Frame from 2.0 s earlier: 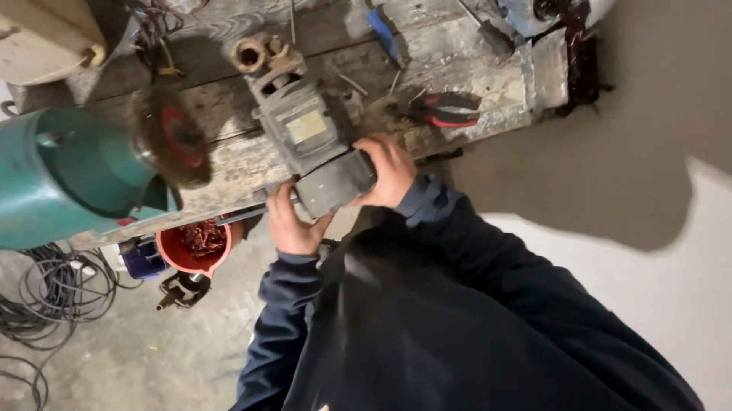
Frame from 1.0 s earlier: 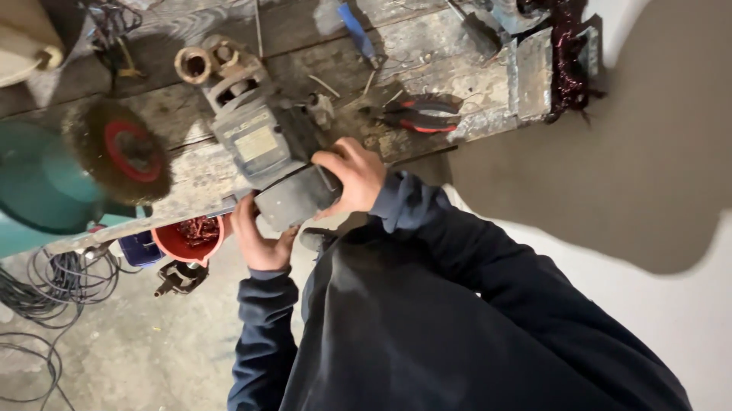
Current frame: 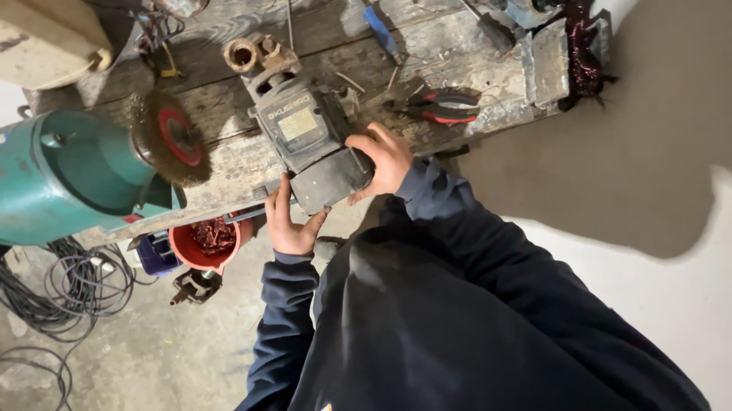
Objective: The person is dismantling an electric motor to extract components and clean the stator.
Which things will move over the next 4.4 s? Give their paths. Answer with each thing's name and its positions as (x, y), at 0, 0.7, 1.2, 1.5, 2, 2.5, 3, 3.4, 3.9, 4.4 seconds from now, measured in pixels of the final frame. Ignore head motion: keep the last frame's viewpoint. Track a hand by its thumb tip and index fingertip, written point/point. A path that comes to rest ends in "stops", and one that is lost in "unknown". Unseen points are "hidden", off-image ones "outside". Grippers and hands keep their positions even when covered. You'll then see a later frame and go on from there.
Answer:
grey Kushiro pump motor: (300, 128) (324, 122) stops
left hand: (327, 211)/(283, 175) (317, 252)/(292, 228) (270, 380)/(266, 378) (253, 385)/(252, 380) (209, 373)/(214, 364) (120, 410)/(130, 399) (44, 366)/(46, 357) (116, 388)/(123, 378) (153, 355)/(157, 347) (264, 275)/(270, 263)
right hand: (347, 201)/(350, 140) (366, 196)/(375, 157) (290, 315)/(281, 301) (236, 327)/(232, 313) (134, 317)/(129, 304) (112, 378)/(118, 358) (171, 374)/(189, 356) (213, 358)/(217, 348) (283, 338)/(291, 324) (338, 317)/(340, 305)

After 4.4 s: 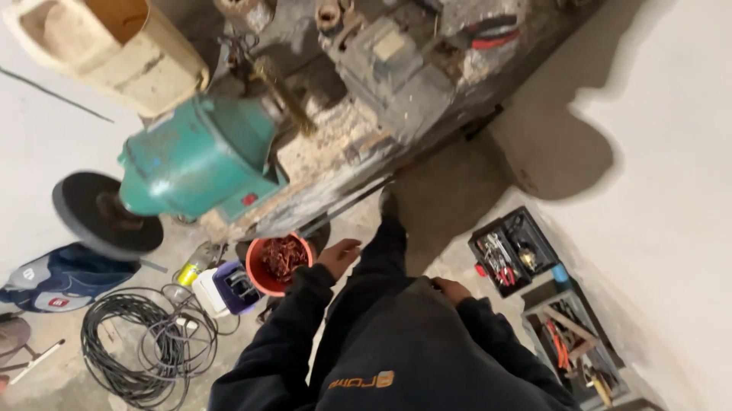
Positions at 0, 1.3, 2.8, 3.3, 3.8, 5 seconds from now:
grey Kushiro pump motor: (389, 71) (394, 102) (409, 130) (402, 132) (394, 102) (394, 102)
red and black pliers: (486, 32) (497, 51) (505, 71) (481, 59) (498, 64) (498, 64)
left hand: (357, 251)/(357, 241) (432, 129)/(384, 126) (436, 154)/(385, 143) (394, 144)/(381, 138) (490, 203)/(465, 207) (564, 305)/(559, 301)
right hand: (432, 292)/(429, 282) (506, 29)/(491, 29) (520, 54)/(490, 48) (486, 47)/(469, 20) (494, 109)/(472, 110) (424, 379)/(419, 377)

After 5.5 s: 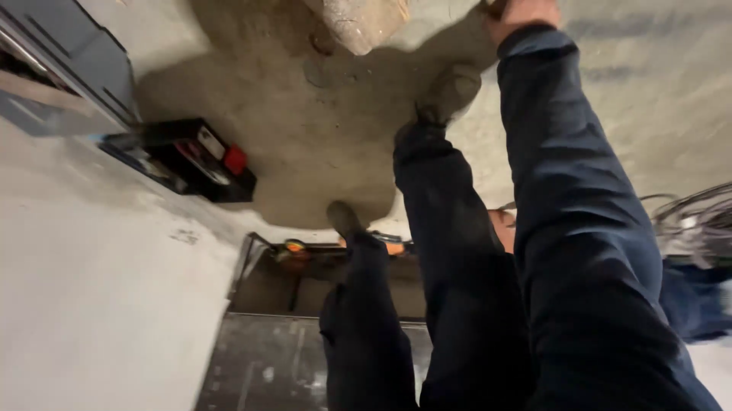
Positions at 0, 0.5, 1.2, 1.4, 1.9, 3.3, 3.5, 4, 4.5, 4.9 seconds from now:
grey Kushiro pump motor: (331, 384) (331, 384) (331, 384) (331, 384) (331, 384) (302, 386) (300, 386) (294, 389) (306, 390) (305, 395)
wooden-handled lump hammer: (494, 9) (546, 266) outside outside outside outside outside outside outside outside
right hand: (487, 5)/outside (570, 274)/(579, 247) outside outside outside outside outside outside outside outside

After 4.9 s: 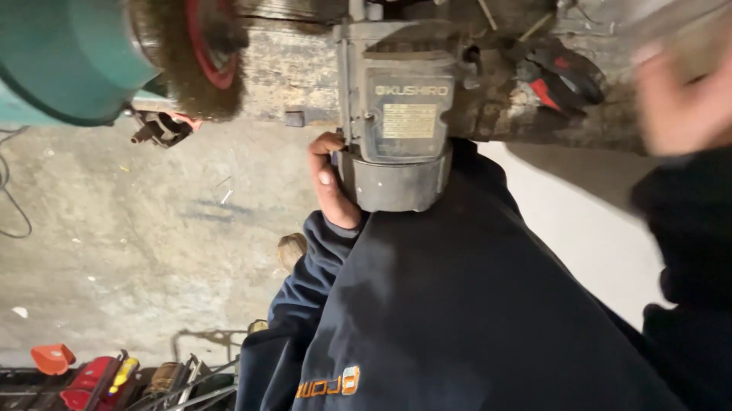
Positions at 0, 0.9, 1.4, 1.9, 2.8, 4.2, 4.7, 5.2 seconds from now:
grey Kushiro pump motor: (400, 112) (397, 123) (390, 139) (400, 135) (400, 125) hidden (363, 66) hidden
wooden-handled lump hammer: (681, 29) (574, 82) (541, 109) (536, 161) (470, 225) outside outside outside
left hand: (326, 174)/(341, 146) (319, 181)/(338, 154) (309, 192)/(331, 164) (333, 200)/(331, 154) (343, 210)/(339, 158) outside outside outside
right hand: (537, 134)/(544, 94) (548, 137)/(565, 112) (540, 154)/(546, 119) (568, 219)/(575, 167) (465, 242)/(480, 211) (560, 87)/(593, 46) (549, 129)/(543, 116) (577, 131)/(582, 116)

